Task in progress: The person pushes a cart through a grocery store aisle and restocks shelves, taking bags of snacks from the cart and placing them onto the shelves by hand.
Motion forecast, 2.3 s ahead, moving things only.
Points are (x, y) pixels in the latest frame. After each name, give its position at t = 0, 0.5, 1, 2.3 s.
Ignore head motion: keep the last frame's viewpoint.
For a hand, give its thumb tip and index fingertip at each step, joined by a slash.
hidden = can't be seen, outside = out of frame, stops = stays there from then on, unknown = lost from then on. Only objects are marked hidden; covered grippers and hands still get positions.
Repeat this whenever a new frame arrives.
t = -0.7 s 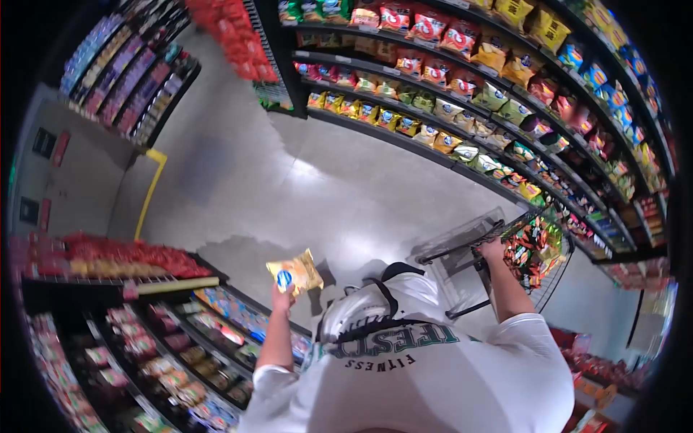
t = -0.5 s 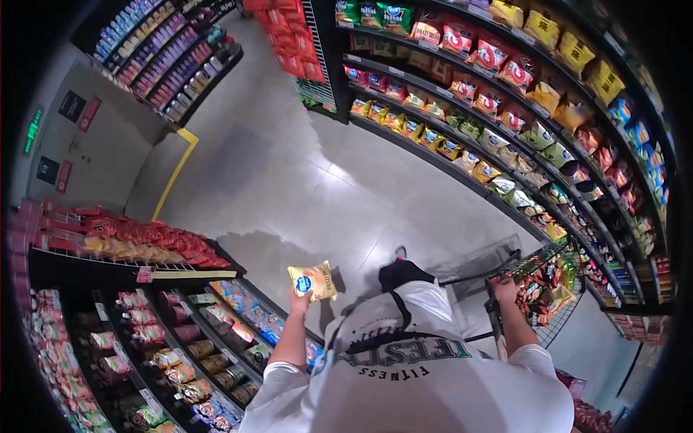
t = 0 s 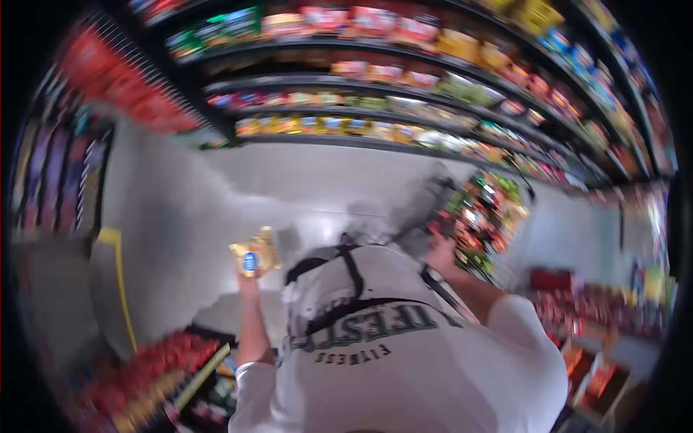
yellow chip bag with blue logo: (256, 255) (260, 76) (270, 56) (280, 55)
black wire shopping cart: (476, 222) (447, 175) (427, 150) (381, 173)
left hand: (260, 269)/(242, 259) (248, 88)/(248, 69) (256, 63)/(265, 47) (265, 49)/(265, 42)
right hand: (433, 250)/(432, 240) (403, 225)/(404, 216) (372, 213)/(393, 202) (317, 235)/(331, 239)

